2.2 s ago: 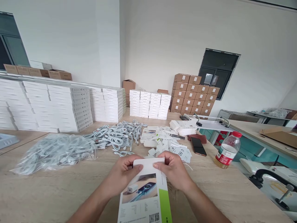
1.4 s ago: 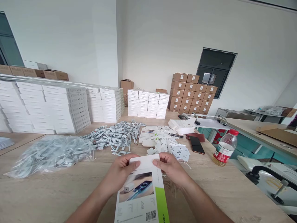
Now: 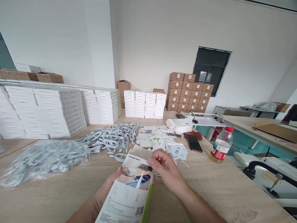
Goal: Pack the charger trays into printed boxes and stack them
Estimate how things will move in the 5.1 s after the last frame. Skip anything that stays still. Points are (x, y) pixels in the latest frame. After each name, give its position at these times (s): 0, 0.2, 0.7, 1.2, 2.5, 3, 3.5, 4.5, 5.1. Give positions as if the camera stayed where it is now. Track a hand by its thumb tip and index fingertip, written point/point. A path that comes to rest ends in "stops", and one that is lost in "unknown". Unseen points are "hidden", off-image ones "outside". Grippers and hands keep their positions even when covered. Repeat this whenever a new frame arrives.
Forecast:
printed white and green charger box: (129, 189) (129, 184) (135, 178) (140, 176) (139, 192) (139, 192) (136, 195) (126, 187) (136, 197)
left hand: (123, 162)/(146, 164) (126, 160)/(142, 163) (135, 157)/(137, 155) (131, 154)/(126, 145) (136, 168)/(139, 163) (137, 166)/(138, 152) (137, 166)/(140, 159) (128, 155)/(127, 152) (134, 172)/(136, 167)
right hand: (150, 159)/(153, 161) (150, 158)/(148, 157) (145, 166)/(138, 167) (151, 158)/(154, 143) (153, 158)/(153, 159) (150, 165)/(153, 165) (148, 170)/(153, 169) (147, 165)/(143, 162) (145, 170)/(149, 173)

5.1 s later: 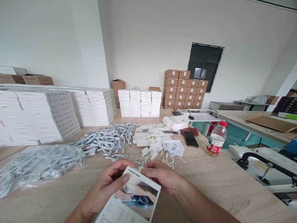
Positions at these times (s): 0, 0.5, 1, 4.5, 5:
printed white and green charger box: (132, 199) (127, 182) (124, 170) hidden (125, 151)
white tray with charger and cable: hidden hidden hidden outside (162, 148)
left hand: (129, 174)/(132, 169) (125, 155)/(123, 153) (119, 153)/(124, 155) unknown
right hand: (140, 171)/(145, 173) (152, 150)/(149, 156) (174, 149)/(173, 153) outside (167, 159)/(166, 139)

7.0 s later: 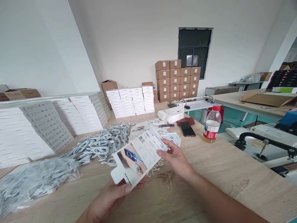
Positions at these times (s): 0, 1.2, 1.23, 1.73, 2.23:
printed white and green charger box: (138, 157) (141, 196) (141, 196) (144, 200) (145, 202)
left hand: (127, 182)/(135, 159) (132, 173)/(134, 166) (132, 173)/(134, 166) (137, 179)/(141, 171) (139, 178)/(141, 162)
right hand: (159, 150)/(159, 139) (152, 160)/(151, 153) (152, 161)/(150, 156) (152, 162)/(157, 165) (148, 173)/(152, 172)

